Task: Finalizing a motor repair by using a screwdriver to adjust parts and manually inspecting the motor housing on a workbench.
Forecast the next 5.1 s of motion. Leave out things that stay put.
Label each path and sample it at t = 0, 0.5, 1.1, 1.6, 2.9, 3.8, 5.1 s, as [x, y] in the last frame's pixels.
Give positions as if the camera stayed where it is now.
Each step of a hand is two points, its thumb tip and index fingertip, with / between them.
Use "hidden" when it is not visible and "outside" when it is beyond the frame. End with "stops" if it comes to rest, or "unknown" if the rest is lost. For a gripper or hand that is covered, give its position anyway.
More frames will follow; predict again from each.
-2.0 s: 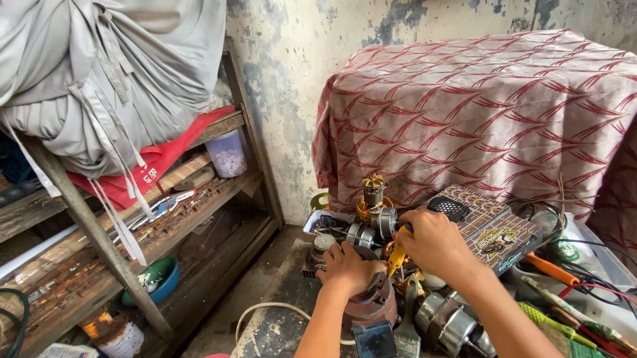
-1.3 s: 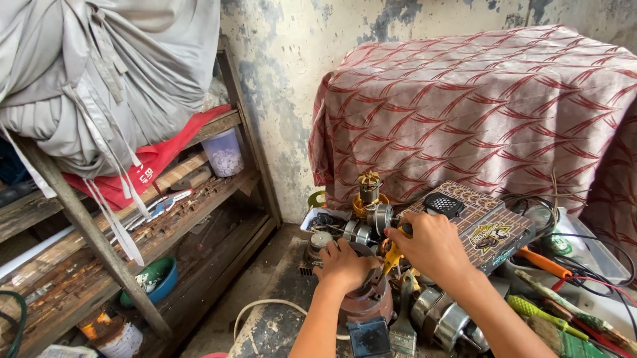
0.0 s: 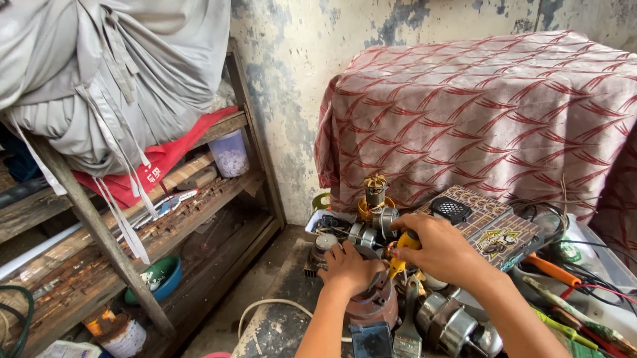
yellow-handled screwdriver: [399, 261] [399, 272] [433, 243] [417, 276] [398, 240] [405, 257] [406, 261]
right hand: [392, 251]/[393, 227] [399, 271]/[396, 259] [439, 233]/[443, 220] [419, 265]/[425, 258] [397, 236]/[401, 221] [409, 246]/[417, 237] [408, 256]/[418, 244]

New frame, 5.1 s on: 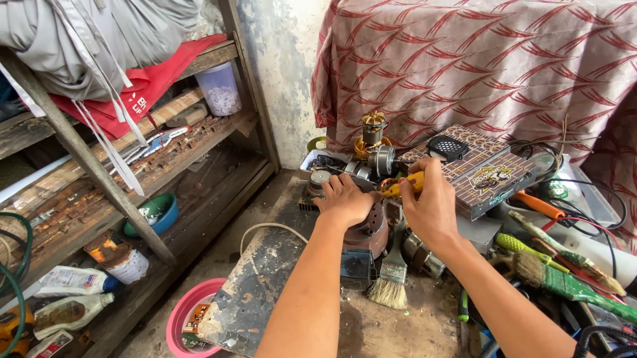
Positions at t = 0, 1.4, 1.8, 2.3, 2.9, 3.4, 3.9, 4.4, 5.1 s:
yellow-handled screwdriver: [400, 188] [399, 191] [400, 188] [401, 188] [400, 193] [401, 195] [400, 194] [401, 195] [400, 205]
right hand: [403, 183]/[414, 171] [408, 187]/[417, 176] [410, 184]/[420, 173] [412, 184]/[422, 172] [405, 188]/[415, 178] [406, 190]/[417, 179] [406, 188]/[415, 179] [410, 189]/[418, 181] [408, 199]/[419, 192]

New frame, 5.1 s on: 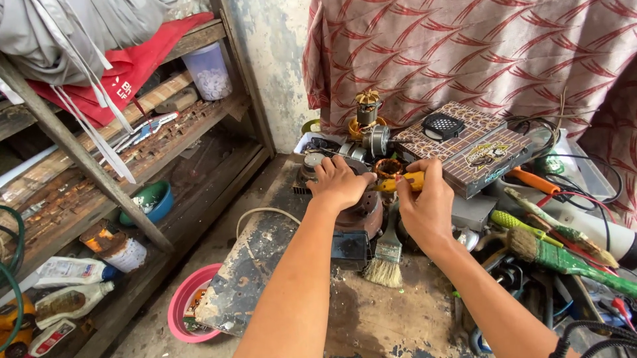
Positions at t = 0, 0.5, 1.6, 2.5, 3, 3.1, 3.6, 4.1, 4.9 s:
yellow-handled screwdriver: [394, 184] [397, 187] [404, 189] [403, 187] [402, 188] [398, 190] [399, 189] [394, 192] [391, 198]
right hand: [402, 178]/[413, 170] [405, 179]/[417, 172] [416, 187]/[426, 177] [415, 183]/[425, 172] [411, 182]/[422, 174] [406, 185]/[417, 176] [407, 181]/[418, 173] [400, 187]/[411, 179] [398, 191]/[407, 184]

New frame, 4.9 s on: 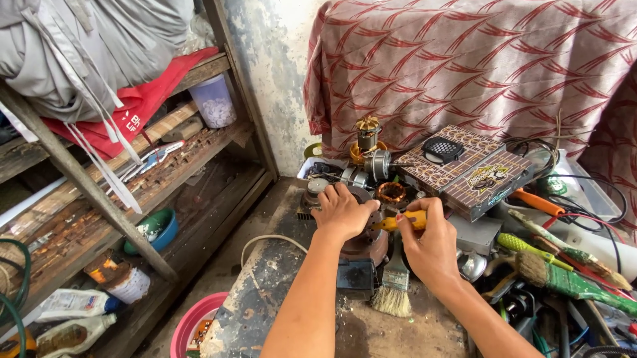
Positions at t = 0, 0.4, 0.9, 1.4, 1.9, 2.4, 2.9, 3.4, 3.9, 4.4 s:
yellow-handled screwdriver: [395, 223] [406, 225] [407, 227] [415, 218] [409, 217] [410, 217] [408, 213] [407, 209] stops
right hand: [402, 216]/[411, 209] [418, 222]/[425, 219] [422, 221]/[429, 217] [426, 209]/[432, 205] [418, 205]/[423, 203] [417, 208]/[422, 204] [414, 201]/[417, 197] [416, 198]/[416, 194] [404, 200]/[410, 190] [413, 197]/[419, 188]

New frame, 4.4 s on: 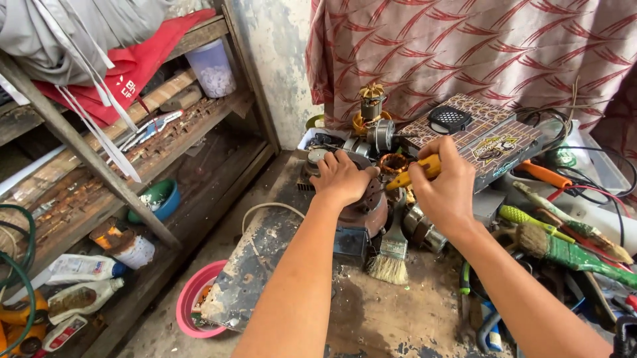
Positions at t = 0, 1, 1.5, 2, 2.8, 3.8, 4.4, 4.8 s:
right hand: [415, 166]/[421, 157] [407, 170]/[416, 160] [412, 172]/[419, 163] [408, 171]/[416, 161] [415, 169]/[421, 159] [408, 173]/[414, 166] [431, 172]/[437, 161] [420, 179]/[425, 170]

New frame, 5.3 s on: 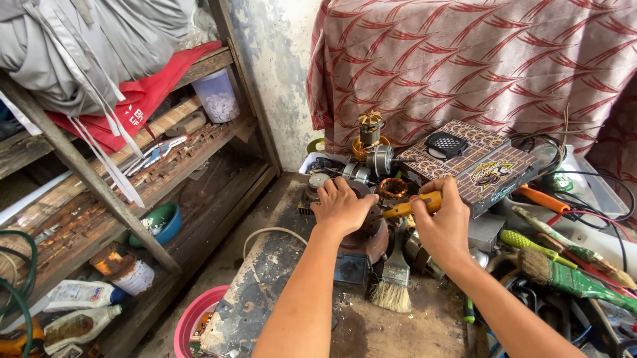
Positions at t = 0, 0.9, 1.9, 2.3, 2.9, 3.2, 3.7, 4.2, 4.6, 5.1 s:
right hand: [418, 199]/[423, 192] [417, 201]/[421, 192] [408, 206]/[412, 201] [422, 203]/[428, 195] [406, 209]/[411, 202] [408, 207]/[412, 202] [409, 208]/[412, 203] [416, 206]/[422, 200] [416, 208]/[422, 201] [413, 211]/[419, 205]

